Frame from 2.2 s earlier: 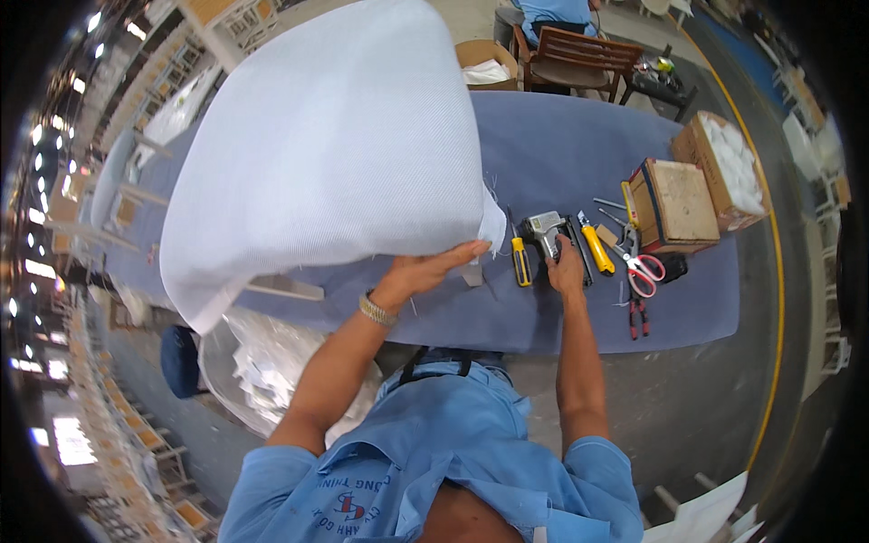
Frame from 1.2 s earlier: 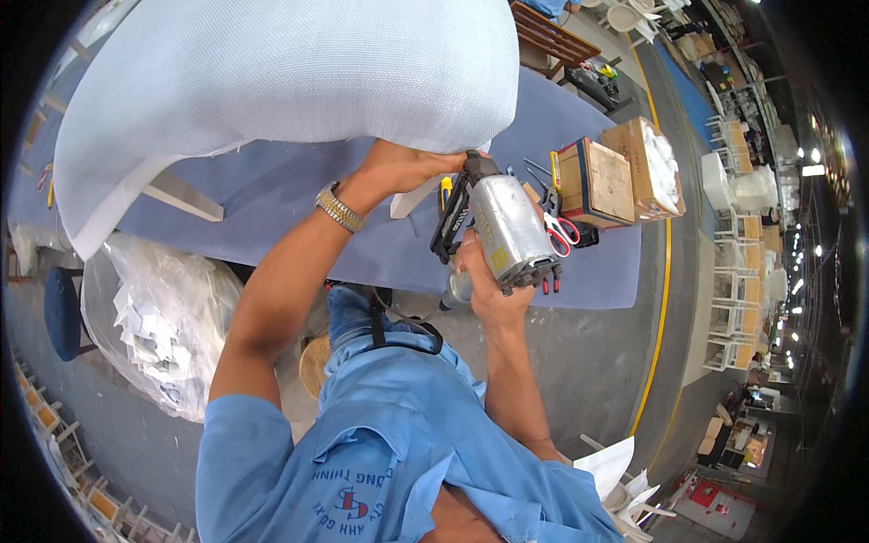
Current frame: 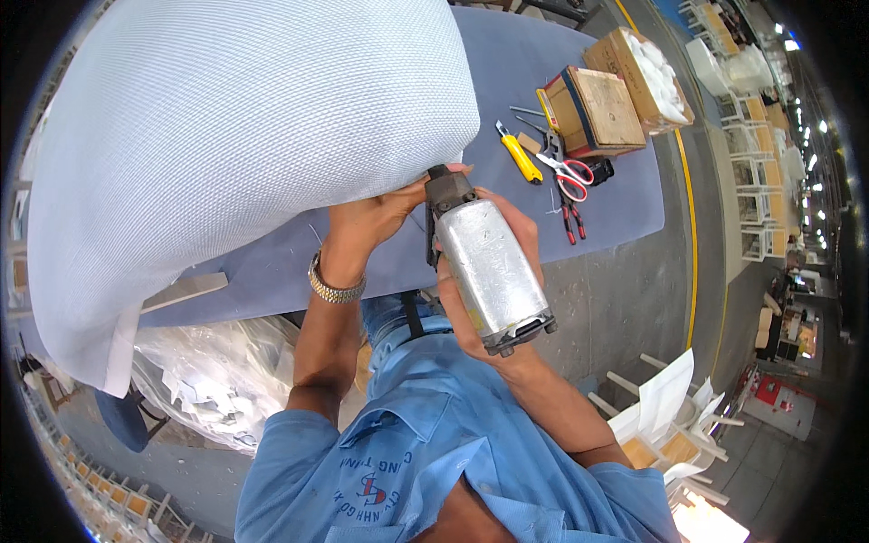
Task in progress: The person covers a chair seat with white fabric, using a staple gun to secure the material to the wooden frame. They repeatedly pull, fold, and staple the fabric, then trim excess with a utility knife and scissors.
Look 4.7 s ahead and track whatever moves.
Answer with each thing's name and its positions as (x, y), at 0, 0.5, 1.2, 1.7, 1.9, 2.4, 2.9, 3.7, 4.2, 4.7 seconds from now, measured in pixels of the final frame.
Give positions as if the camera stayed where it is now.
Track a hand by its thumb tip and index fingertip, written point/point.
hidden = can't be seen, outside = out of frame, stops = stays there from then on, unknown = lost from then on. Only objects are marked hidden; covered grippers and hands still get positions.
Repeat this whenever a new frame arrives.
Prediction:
silver pneumatic staple gun: (486, 265) (485, 243) (469, 248) (618, 253) (687, 285) (648, 246) (645, 340) (589, 363) (479, 291) (520, 297)
white chair seat fabric: (244, 129) (257, 135) (294, 177) (234, 98) (222, 84) (241, 76) (204, 123) (200, 117) (211, 147) (194, 155)
left hand: (442, 186)/(445, 159) (441, 187)/(452, 162) (427, 200)/(432, 179) (416, 165)/(410, 145) (405, 164)/(396, 144) (394, 146)/(360, 115) (418, 142)/(405, 125) (405, 145)/(393, 113) (419, 147)/(423, 124) (401, 131)/(399, 106)
right hand: (450, 264)/(477, 199) (456, 265)/(484, 204) (449, 264)/(487, 211) (427, 245)/(467, 169) (452, 250)/(481, 178) (501, 242)/(518, 202) (462, 233)/(495, 166) (439, 225)/(485, 168) (430, 215)/(473, 161) (443, 215)/(486, 161)

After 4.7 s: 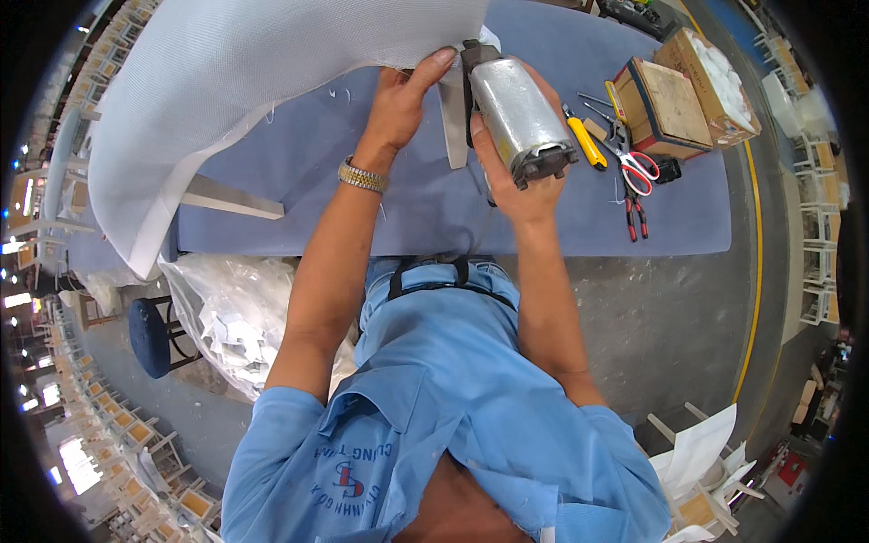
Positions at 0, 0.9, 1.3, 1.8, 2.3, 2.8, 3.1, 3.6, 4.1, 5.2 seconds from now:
silver pneumatic staple gun: (513, 115) (595, 160) (602, 149) stops
small wooden block: (595, 129) (595, 129) (595, 129) (592, 132) (589, 135) (533, 27) (513, 25) (507, 15) (510, 26) (502, 20)
white chair seat fabric: (265, 54) (304, 10) (325, 1) outside outside outside outside outside stops
left hand: (444, 53)/(450, 44) (465, 65)/(447, 65) (444, 90)/(426, 80) (462, 87)/(444, 77) (467, 75)/(449, 68) (462, 74)/(447, 64) (472, 71)/(455, 58) (466, 73)/(454, 60) (475, 73)/(461, 61) (473, 78)/(455, 63)
right hand: (477, 124)/(516, 70) (548, 201)/(566, 174) (577, 150)/(586, 143) (588, 132)/(593, 123) (589, 131)/(594, 131) (531, 50)/(533, 35) (509, 50)/(511, 34) (505, 41)/(512, 32) (509, 47)/(514, 37) (497, 43)/(513, 34)

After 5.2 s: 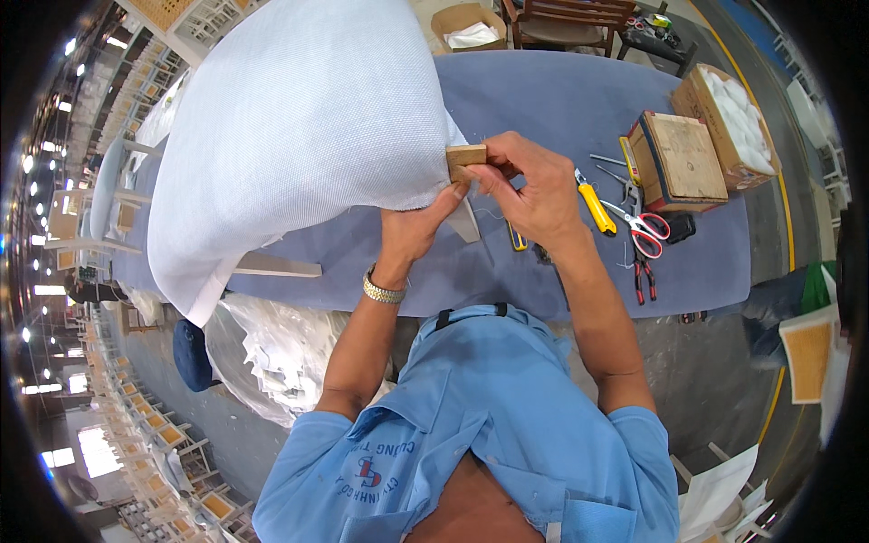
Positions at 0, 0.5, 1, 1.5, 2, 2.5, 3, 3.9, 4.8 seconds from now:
silver pneumatic staple gun: (545, 257) (545, 257) (545, 257) (540, 252) (332, 276) (380, 281) (394, 275) (448, 282) (467, 264)
small wooden block: (466, 159) (466, 157) (571, 207) (579, 216) stops
white chair seat fabric: (301, 122) (302, 117) (300, 129) (294, 143) (298, 138) (305, 131) (312, 129) (300, 124) (298, 124)
left hand: (461, 190)/(449, 169) (462, 188)/(449, 166) (408, 212)/(389, 172) (438, 196)/(435, 178) (436, 200)/(441, 186) (428, 190)/(433, 178) (427, 195)/(432, 189) (415, 185)/(417, 161) (415, 187)/(416, 157)
right hand: (469, 172)/(485, 158) (470, 170)/(486, 155) (578, 204)/(577, 206) (562, 277)/(582, 249) (488, 275)/(512, 249) (425, 267)/(454, 240) (425, 264)/(451, 241) (430, 261)/(458, 233) (465, 258)/(481, 241)

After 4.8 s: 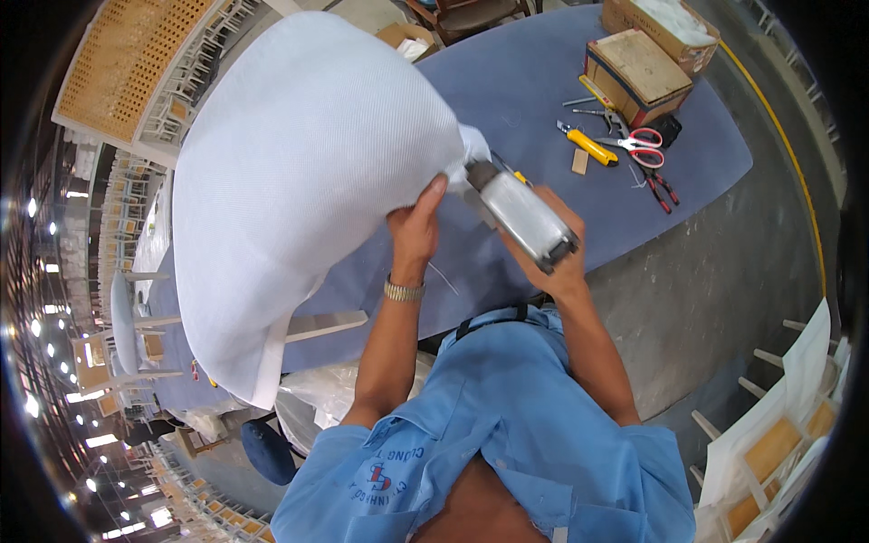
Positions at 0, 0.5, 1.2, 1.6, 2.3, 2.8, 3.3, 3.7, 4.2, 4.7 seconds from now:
silver pneumatic staple gun: (523, 214) (592, 210) (594, 200) stops
red and white scissors: (637, 145) (637, 145) (642, 144) (634, 155) (533, 301) (499, 281) (491, 269) (490, 266) (484, 268) (499, 276)
white chair seat fabric: (301, 170) (295, 180) (306, 176) (310, 194) (307, 192) (303, 196) (303, 194) (301, 185) stops
left hand: (435, 185)/(422, 160) (442, 207)/(406, 185) (387, 273)/(377, 240) (426, 251)/(396, 226) (427, 218)/(411, 197) (431, 206)/(423, 189) (431, 207)/(433, 195) (434, 215)/(437, 198) stops
right hand: (509, 227)/(516, 205) (585, 225)/(593, 189) (615, 155)/(616, 145) (647, 164)/(644, 146) (516, 326)/(518, 282) (477, 304)/(491, 272) (467, 289)/(487, 270) (465, 285)/(489, 271) (461, 288)/(477, 274) (474, 291)/(495, 283)

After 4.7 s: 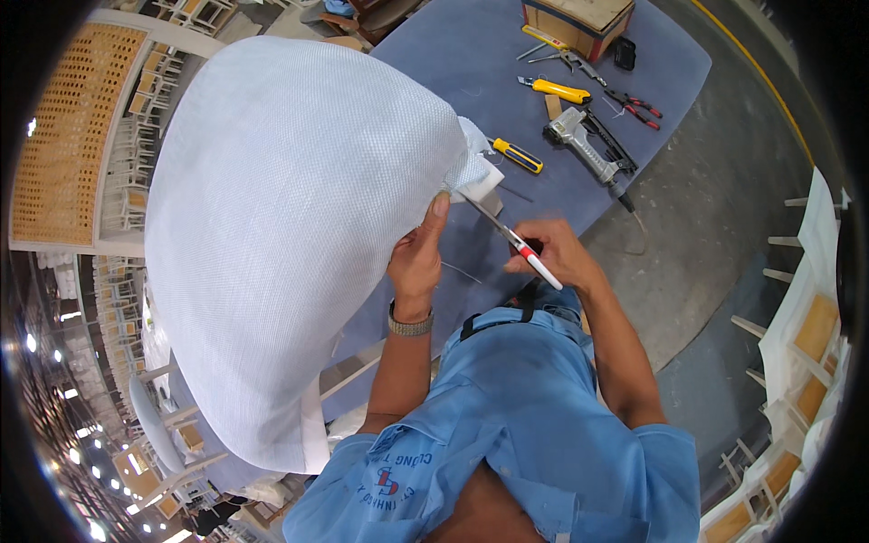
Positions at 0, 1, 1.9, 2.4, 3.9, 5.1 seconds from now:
silver pneumatic staple gun: (581, 140) (581, 140) (589, 143) (617, 180) (534, 194) (579, 148)
red and white scissors: (521, 247) (489, 251) stops
white chair seat fabric: (278, 217) (328, 212) (291, 204) (285, 206) (287, 206) (300, 206)
left hand: (445, 206)/(438, 186) (477, 172)/(490, 138) (427, 190)/(426, 159) (436, 167)/(430, 144) (419, 154)/(414, 143) (467, 204)/(469, 189)
right hand: (503, 272)/(521, 256) (657, 102)/outside (605, 148)/(589, 151) (630, 182)/(619, 148) (492, 211)/(493, 187) (557, 102)/(548, 85)

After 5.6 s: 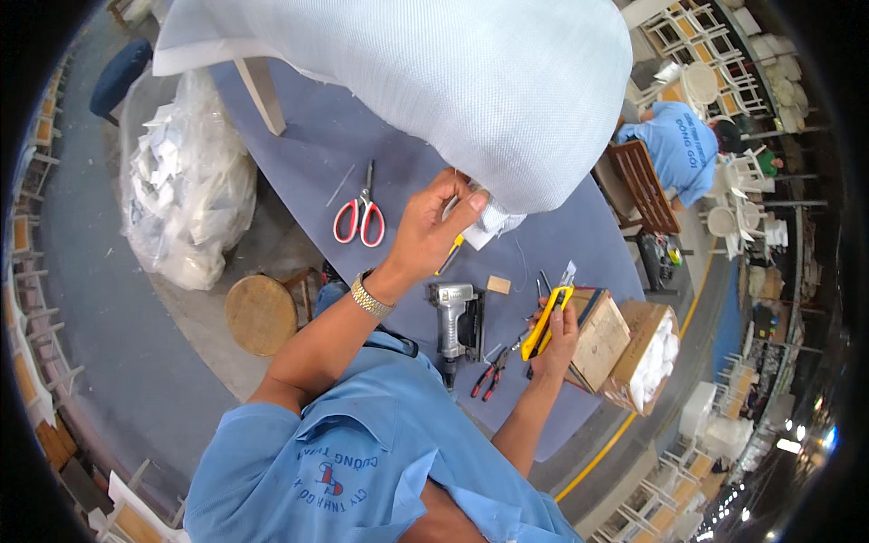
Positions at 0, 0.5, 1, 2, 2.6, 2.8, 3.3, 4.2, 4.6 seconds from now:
yellow utility knife: (547, 318) (535, 270) (511, 241) (504, 246) (505, 239) (512, 242) (521, 258) (512, 246) (516, 244)
white chair seat fabric: (462, 81) (502, 93) (491, 86) (508, 113) (509, 119) (506, 120) (495, 113) stops
left hand: (481, 202)/(473, 214) (501, 202)/(497, 204) (499, 204)/(487, 209) (497, 207)/(489, 212) (491, 208)/(487, 210) (488, 209)/(483, 212) (500, 222)/(483, 214) (504, 222)/(485, 215) (497, 219)/(482, 215)
right hand: (556, 309)/(556, 295) (555, 280)/(568, 236) (545, 255)/(537, 209) (543, 263)/(533, 220) (551, 273)/(539, 226) (567, 289)/(545, 234) (547, 279)/(545, 233) (533, 264)/(545, 234) (538, 267)/(552, 254)

